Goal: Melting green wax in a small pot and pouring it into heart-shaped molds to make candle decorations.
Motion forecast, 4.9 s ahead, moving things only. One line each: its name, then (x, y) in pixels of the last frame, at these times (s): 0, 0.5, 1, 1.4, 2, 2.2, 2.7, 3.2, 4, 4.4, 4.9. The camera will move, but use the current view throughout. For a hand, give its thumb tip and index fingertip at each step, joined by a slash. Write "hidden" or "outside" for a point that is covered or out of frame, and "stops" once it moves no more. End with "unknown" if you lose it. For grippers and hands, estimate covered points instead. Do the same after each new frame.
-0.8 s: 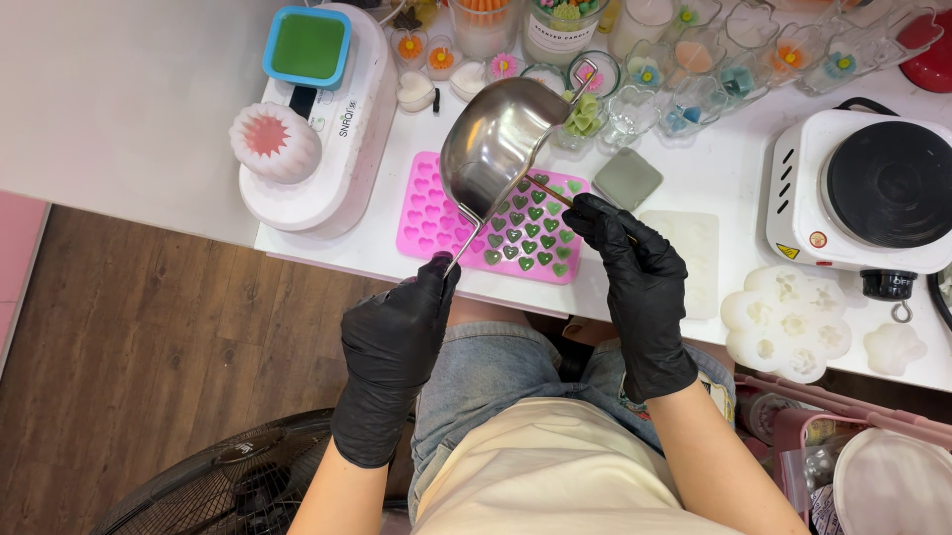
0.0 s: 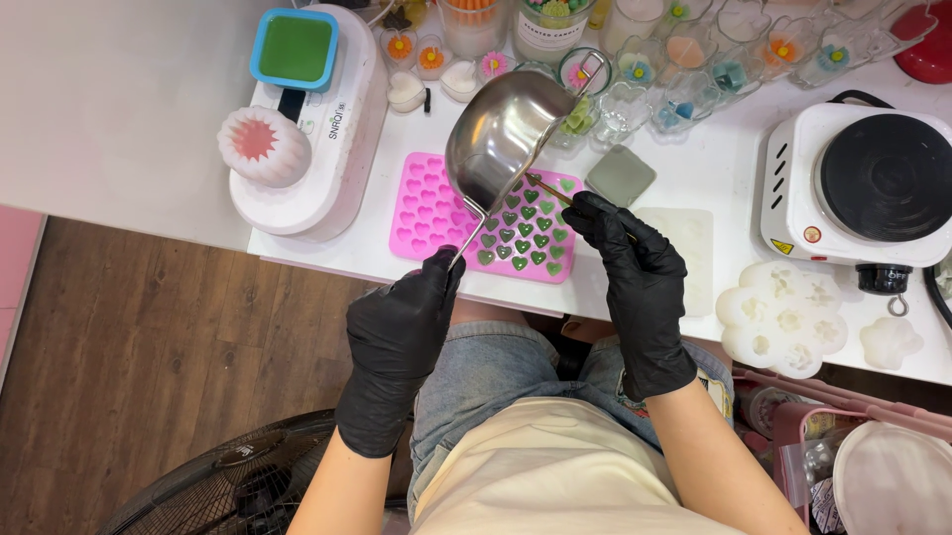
small stainless steel pouring pot: (503, 140) (522, 135) (523, 134) (523, 135) (530, 142) (531, 143) (534, 147) (530, 153) (527, 151) (528, 149) (532, 144)
thin brown stirring stick: (562, 196) (577, 196) (581, 197) (583, 198) (576, 203) (573, 210) (581, 210) (579, 214) (578, 220) (603, 208) (605, 208)
right hand: (606, 227)/(592, 202) (617, 225)/(602, 200) (624, 226)/(606, 200) (624, 224)/(606, 197) (606, 236)/(600, 209) (603, 241)/(598, 220) (612, 242)/(606, 223) (608, 243)/(602, 226) (607, 245)/(598, 226) (642, 238)/(636, 215) (653, 229)/(641, 210)

